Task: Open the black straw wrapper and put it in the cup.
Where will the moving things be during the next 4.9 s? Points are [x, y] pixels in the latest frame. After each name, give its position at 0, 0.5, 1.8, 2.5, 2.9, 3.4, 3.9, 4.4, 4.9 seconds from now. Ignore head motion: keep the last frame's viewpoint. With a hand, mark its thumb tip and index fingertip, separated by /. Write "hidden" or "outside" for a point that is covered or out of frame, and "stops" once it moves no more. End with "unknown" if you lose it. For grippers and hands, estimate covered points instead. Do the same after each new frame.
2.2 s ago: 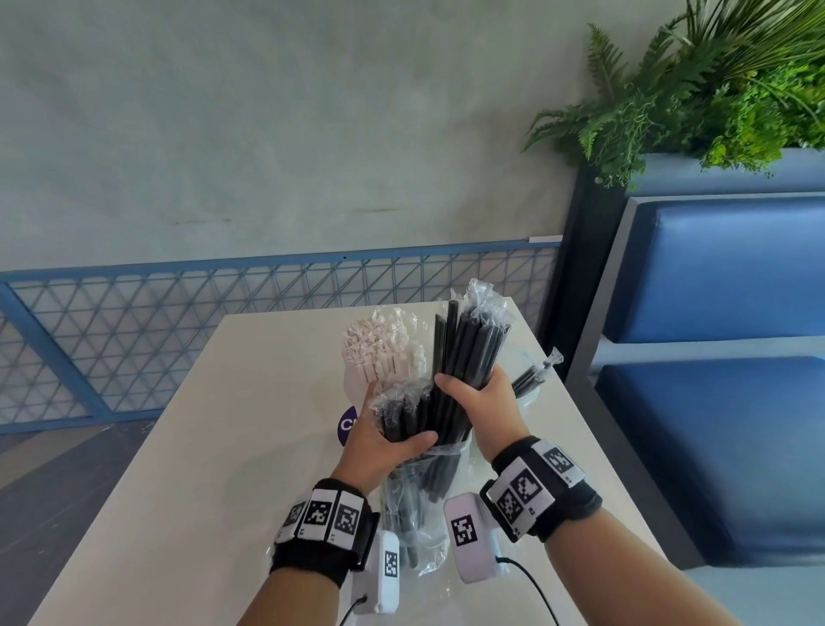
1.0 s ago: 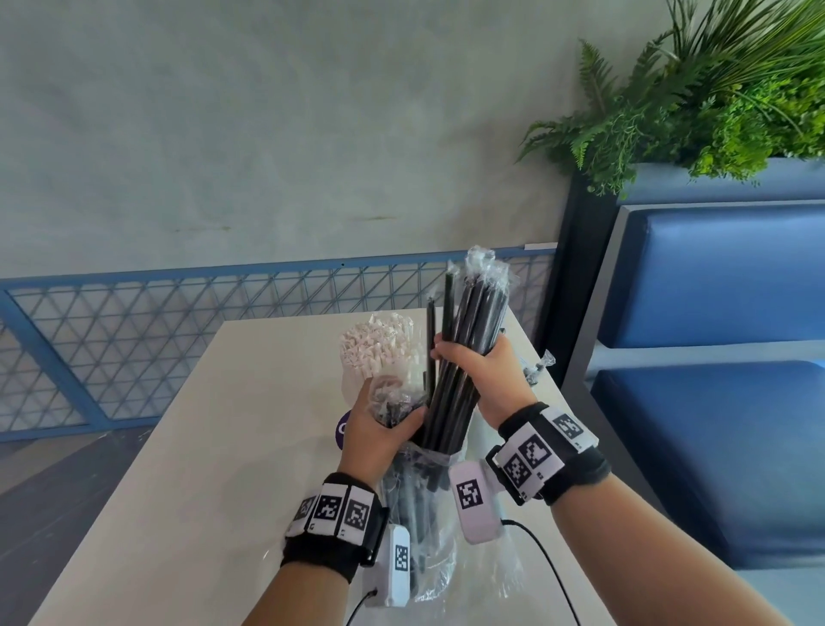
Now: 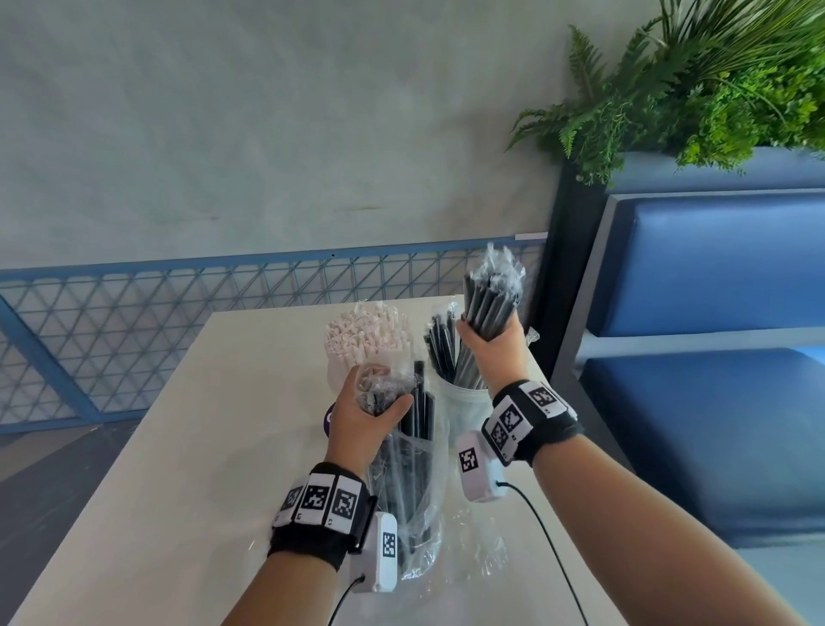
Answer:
bunch of wrapped black straws: [487, 323] [473, 346] hidden hidden hidden hidden hidden hidden hidden
bunch of wrapped black straws: hidden hidden hidden [417, 447] [422, 440] [443, 382] [508, 299] [485, 314] [467, 345]
bunch of wrapped black straws: [397, 465] [393, 465] [389, 463] [389, 475] [388, 472] [388, 461] [388, 445] [390, 441] [391, 436]
clear plastic straw bag: [410, 480] [406, 477] [401, 476] [403, 499] [404, 498] [408, 494] [411, 479] [411, 471] [412, 467]
left hand: [409, 399]/[390, 372] [408, 398]/[385, 370] [407, 406]/[381, 370] [408, 433]/[404, 414] [405, 424]/[394, 402] [409, 420]/[391, 398] [406, 407]/[391, 393] [408, 405]/[390, 384] [410, 397]/[391, 378]
right hand: [459, 320]/[479, 304] [457, 321]/[500, 276] [405, 435]/[430, 394] [392, 455]/[405, 432] [397, 435]/[402, 421] [425, 359]/[429, 359] [496, 266]/[500, 266] [466, 292]/[476, 295] [444, 341]/[457, 337]

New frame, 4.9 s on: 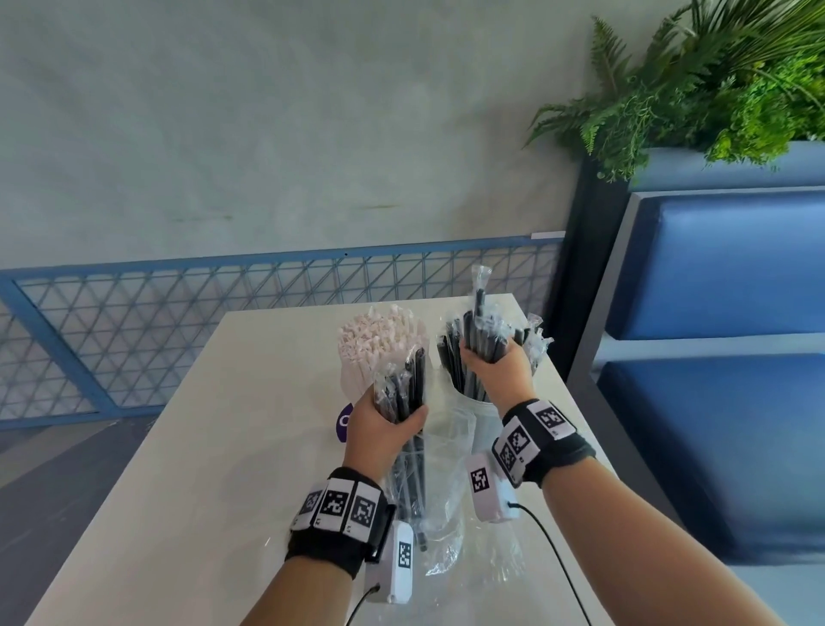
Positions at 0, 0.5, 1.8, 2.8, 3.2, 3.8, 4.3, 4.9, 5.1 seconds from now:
bunch of wrapped black straws: [406, 445] [403, 441] [411, 466] [453, 397] [482, 348] [507, 310] [499, 348] [490, 367] hidden
clear plastic straw bag: [428, 478] [426, 474] [416, 516] [421, 516] [428, 511] [420, 472] [414, 460] [398, 464] [388, 452]
left hand: [426, 404]/[406, 384] [421, 404]/[402, 382] [368, 388]/[417, 370] [455, 464]/[439, 421] [455, 453]/[437, 426] [417, 413]/[409, 406] [406, 402]/[395, 396] [378, 399]/[370, 392] [348, 390]/[342, 387]
right hand: [461, 347]/[474, 342] [464, 316]/[462, 271] [383, 473]/[404, 436] [435, 356]/[445, 351] [462, 323]/[466, 324] [480, 299]/[494, 284] [473, 351]/[495, 336] [477, 398]/[512, 365] [491, 448]/[482, 441]

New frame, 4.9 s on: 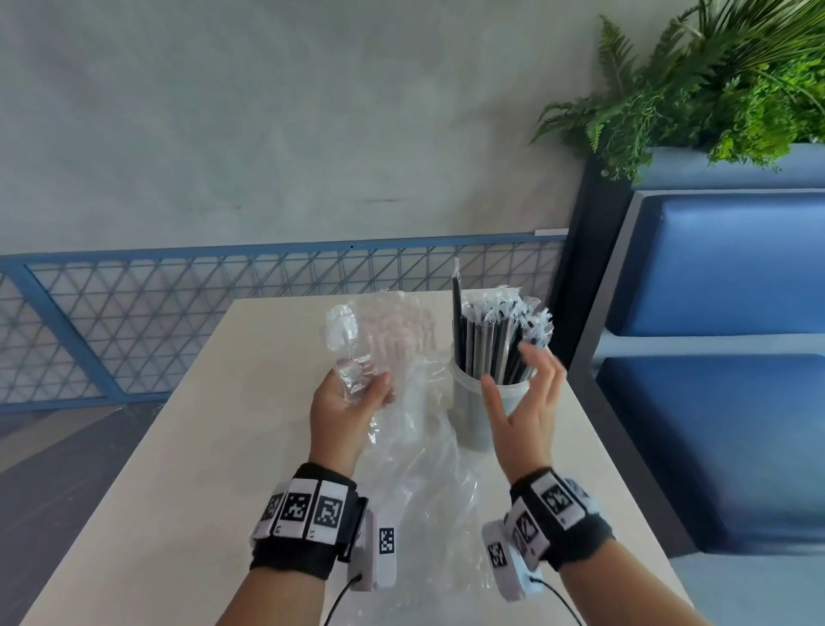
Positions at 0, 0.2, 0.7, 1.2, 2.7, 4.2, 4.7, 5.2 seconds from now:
clear plastic straw bag: [406, 432] [396, 421] [423, 481] [434, 523] [457, 510] stops
left hand: [386, 376]/[379, 369] [358, 367]/[352, 365] [367, 387]/[320, 355] [314, 478]/[323, 469] [464, 427]/[443, 371] [508, 384]/[489, 293] [494, 378]/[462, 311] [429, 430]/[425, 420]
right hand: [480, 377]/[514, 347] [492, 424]/[483, 422] [483, 439]/[470, 452] [504, 471]/[514, 463] [466, 463]/[486, 431] [491, 330]/[491, 298] [488, 348]/[510, 302] [483, 390]/[480, 376]

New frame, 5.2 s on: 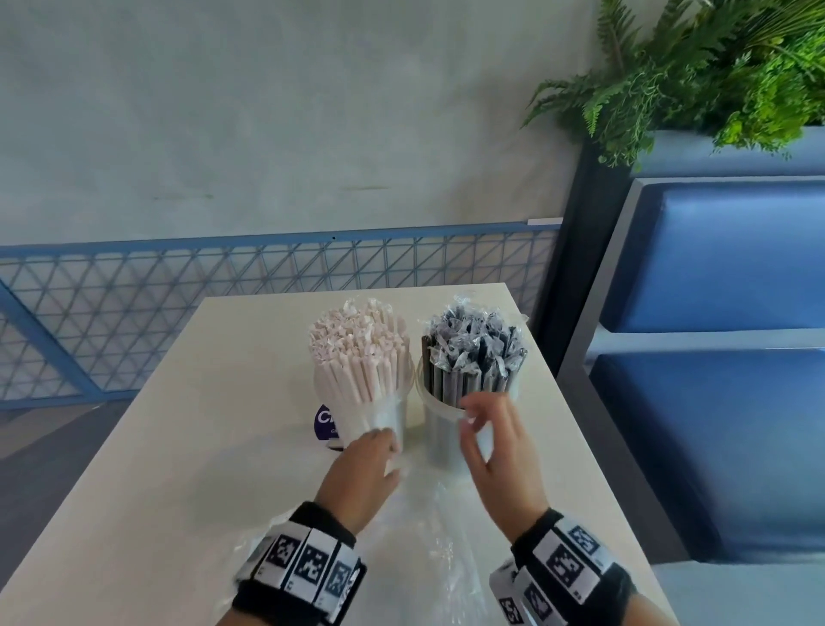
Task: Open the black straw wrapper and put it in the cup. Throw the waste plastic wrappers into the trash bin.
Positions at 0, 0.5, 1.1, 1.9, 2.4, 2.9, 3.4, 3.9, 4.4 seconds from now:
clear plastic straw bag: [425, 542] [390, 581] [317, 486] [385, 391] [576, 420] hidden hidden hidden hidden
empty clear plastic wrapper: [412, 568] [401, 591] [350, 533] [401, 408] [567, 414] hidden hidden hidden hidden
left hand: [403, 458]/[399, 445] [352, 525]/[369, 531] [288, 465]/[178, 450] [325, 405]/[343, 406] [533, 478]/[519, 443] unknown
right hand: [460, 420]/[458, 402] [391, 556]/[381, 507] [356, 473]/[357, 477] [466, 399]/[456, 353] [627, 498]/[628, 472] unknown

